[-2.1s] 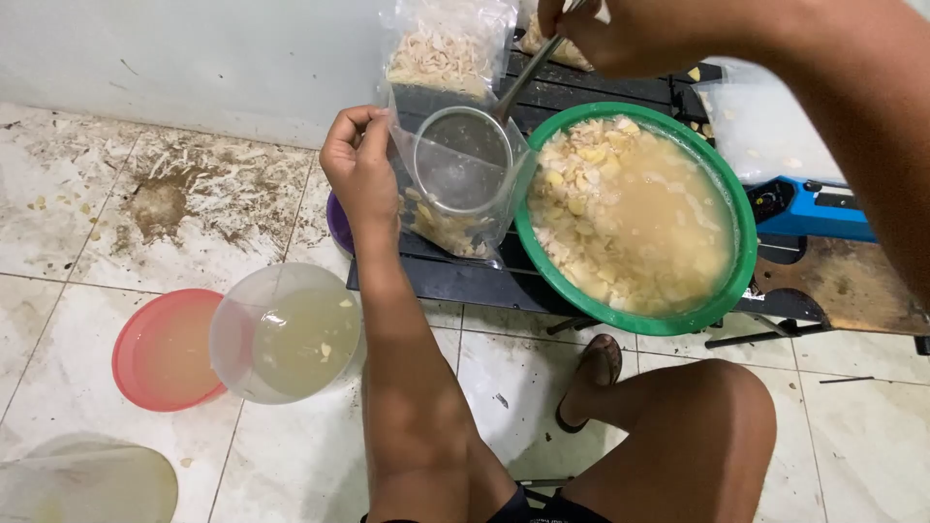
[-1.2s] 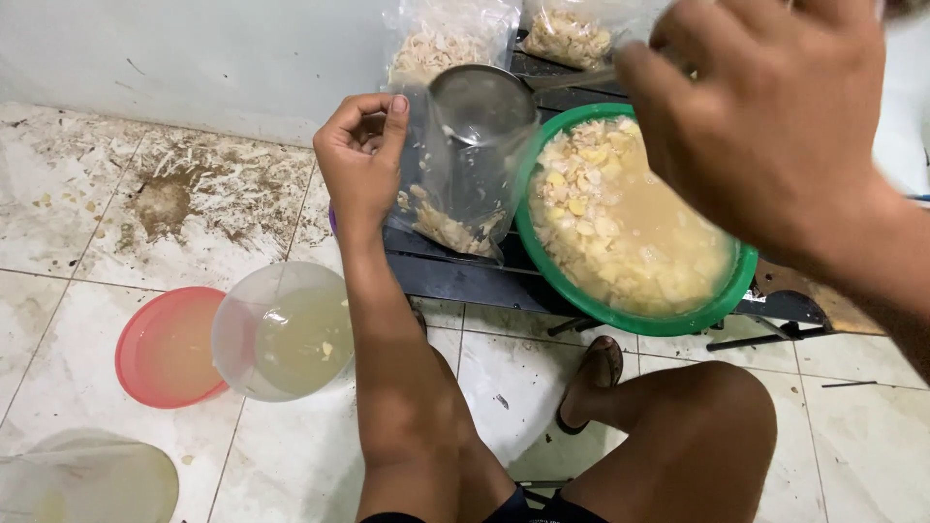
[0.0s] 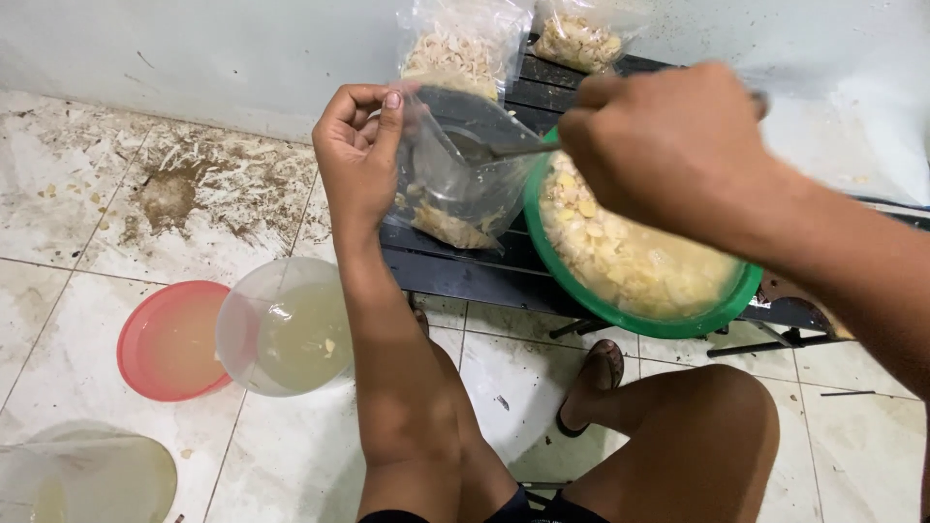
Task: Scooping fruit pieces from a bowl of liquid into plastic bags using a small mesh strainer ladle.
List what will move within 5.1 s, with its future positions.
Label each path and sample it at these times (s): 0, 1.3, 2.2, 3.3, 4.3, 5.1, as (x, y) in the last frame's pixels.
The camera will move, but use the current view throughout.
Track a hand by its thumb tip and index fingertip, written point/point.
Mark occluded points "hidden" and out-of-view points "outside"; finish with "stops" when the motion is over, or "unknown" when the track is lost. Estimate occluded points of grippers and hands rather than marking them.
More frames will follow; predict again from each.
small metal mesh strainer ladle: (462, 151) (505, 152) (465, 190) (448, 176) (453, 148) (491, 132)
left hand: (398, 95)/(400, 101) (390, 90)/(395, 96) (372, 86)/(376, 92) (389, 87)/(392, 89) (398, 107)/(405, 105) (388, 81)/(399, 82)
right hand: (591, 119)/(627, 171) (629, 53)/(629, 81) (566, 84)/(580, 120) (523, 168)/(548, 166) (569, 171)/(560, 190) (645, 167)/(660, 170)

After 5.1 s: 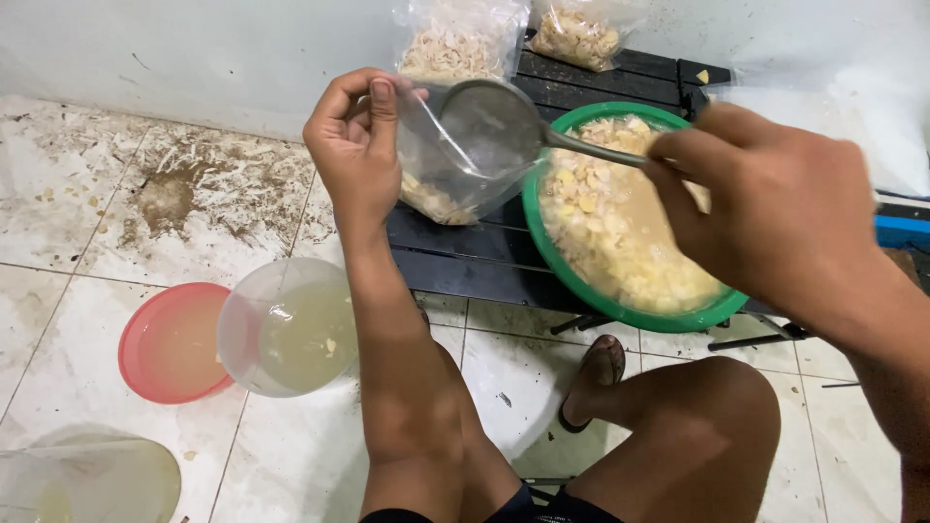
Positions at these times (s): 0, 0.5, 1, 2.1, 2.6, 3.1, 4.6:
small metal mesh strainer ladle: (491, 129) (539, 163) (572, 149) (760, 177) (739, 200) (696, 216) (680, 207)
clear plastic bag with a few fruit pieces: (456, 155) (499, 193) (520, 178) (545, 175) (541, 170) stops
left hand: (387, 79)/(398, 81) (503, 66)/(506, 68) (515, 149)/(510, 118) (526, 149)/(520, 138) (523, 140)/(516, 135) (521, 143)/(514, 139) (521, 135)/(518, 133)
right hand: (647, 163)/(662, 165) (706, 212)/(705, 203) (720, 203)/(716, 200) (903, 276)/(867, 276) (826, 279)/(826, 283) (800, 275)/(797, 278) (791, 275)/(781, 272)

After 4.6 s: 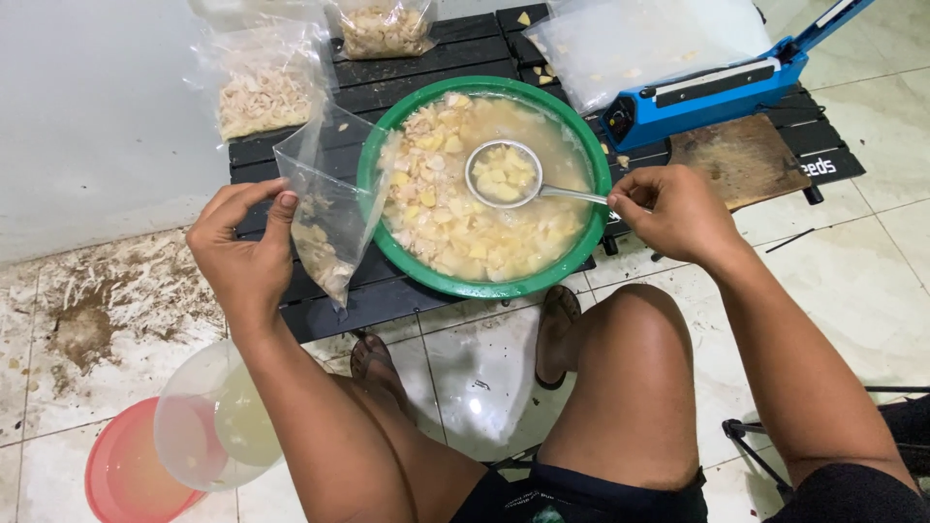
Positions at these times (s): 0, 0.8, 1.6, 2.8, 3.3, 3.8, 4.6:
small metal mesh strainer ladle: (504, 173) (511, 175) (513, 174) (514, 87) (516, 85) (520, 80) (503, 112)
right hand: (617, 199)/(612, 198) (618, 202)/(615, 202) (625, 195)/(622, 196) (655, 119)/(653, 128) (660, 118)/(657, 124) (652, 140)/(651, 121) (627, 174)/(616, 155)

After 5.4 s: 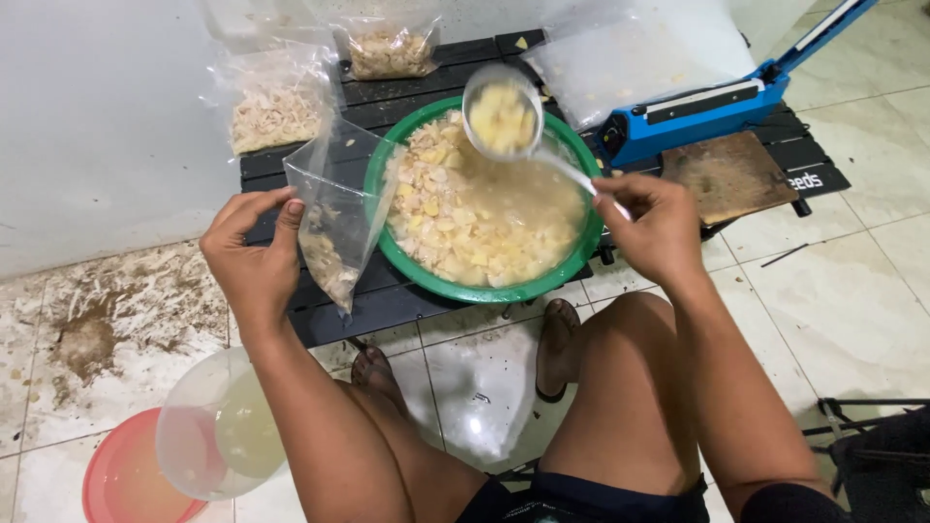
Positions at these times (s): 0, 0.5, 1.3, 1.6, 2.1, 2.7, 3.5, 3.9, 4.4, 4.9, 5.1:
small metal mesh strainer ladle: (504, 115) (500, 117) (513, 128) (520, 97) (511, 129) (529, 78) (515, 101) (519, 91) (505, 133) (519, 100) (525, 85)
left hand: (298, 188)/(294, 188) (296, 188)/(291, 188) (303, 188)/(297, 188) (304, 186)/(297, 188) (301, 186)/(296, 186) (276, 186)/(274, 189) (277, 187)/(277, 183) stops
right hand: (604, 199)/(594, 180) (587, 202)/(585, 185) (596, 212)/(592, 200) (603, 204)/(597, 189) (597, 209)/(595, 196) (607, 197)/(602, 177) (595, 207)/(590, 190) (596, 205)/(594, 187) (595, 215)/(590, 198) (601, 208)/(599, 190) (601, 206)/(599, 187)

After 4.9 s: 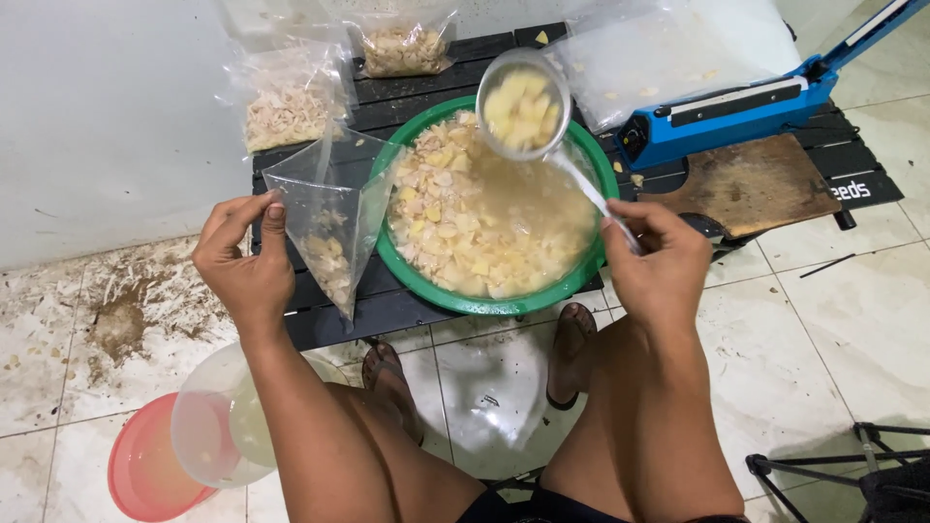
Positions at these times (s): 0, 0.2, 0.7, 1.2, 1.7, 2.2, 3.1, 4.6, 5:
small metal mesh strainer ladle: (523, 106) (530, 90) (510, 140) (518, 119) (535, 87) (541, 66) (513, 126) (548, 64) (550, 64)
right hand: (609, 222)/(607, 203) (609, 220)/(607, 200) (603, 231)/(601, 214) (605, 228)/(603, 208) (620, 219)/(617, 200) (617, 214)/(615, 195) (606, 234)/(603, 218) (628, 213)/(632, 196) (627, 212)/(630, 193)

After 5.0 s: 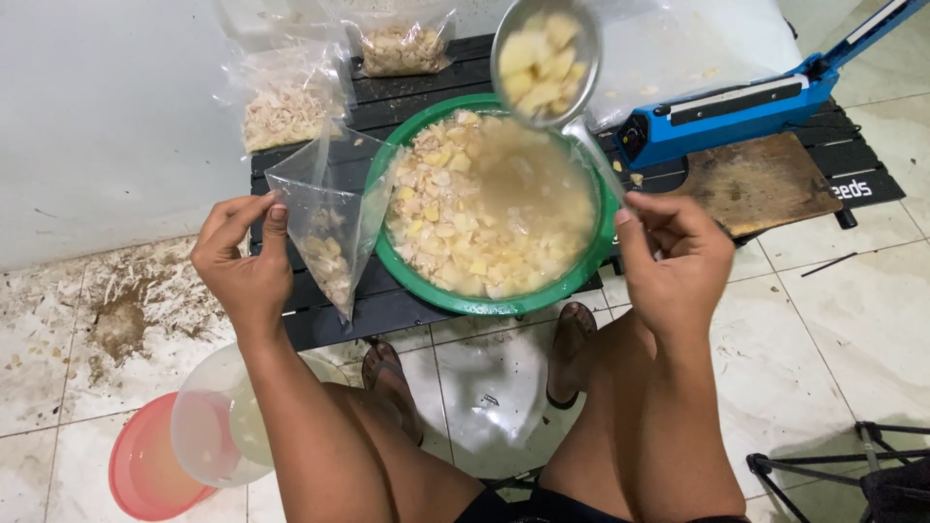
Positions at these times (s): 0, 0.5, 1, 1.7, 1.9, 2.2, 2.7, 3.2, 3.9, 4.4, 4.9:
small metal mesh strainer ladle: (546, 62) (544, 62) (520, 93) (548, 61) (504, 130) (543, 63) (519, 92) (504, 142) (558, 49) (530, 76) (509, 126)
right hand: (625, 211)/(628, 192) (622, 212)/(625, 195) (608, 225)/(607, 209) (630, 214)/(635, 197) (600, 232)/(598, 219) (625, 216)/(628, 201) (607, 222)/(606, 208) (600, 234)/(597, 224) (628, 208)/(635, 197) (608, 219)/(612, 204) (609, 233)/(604, 221)

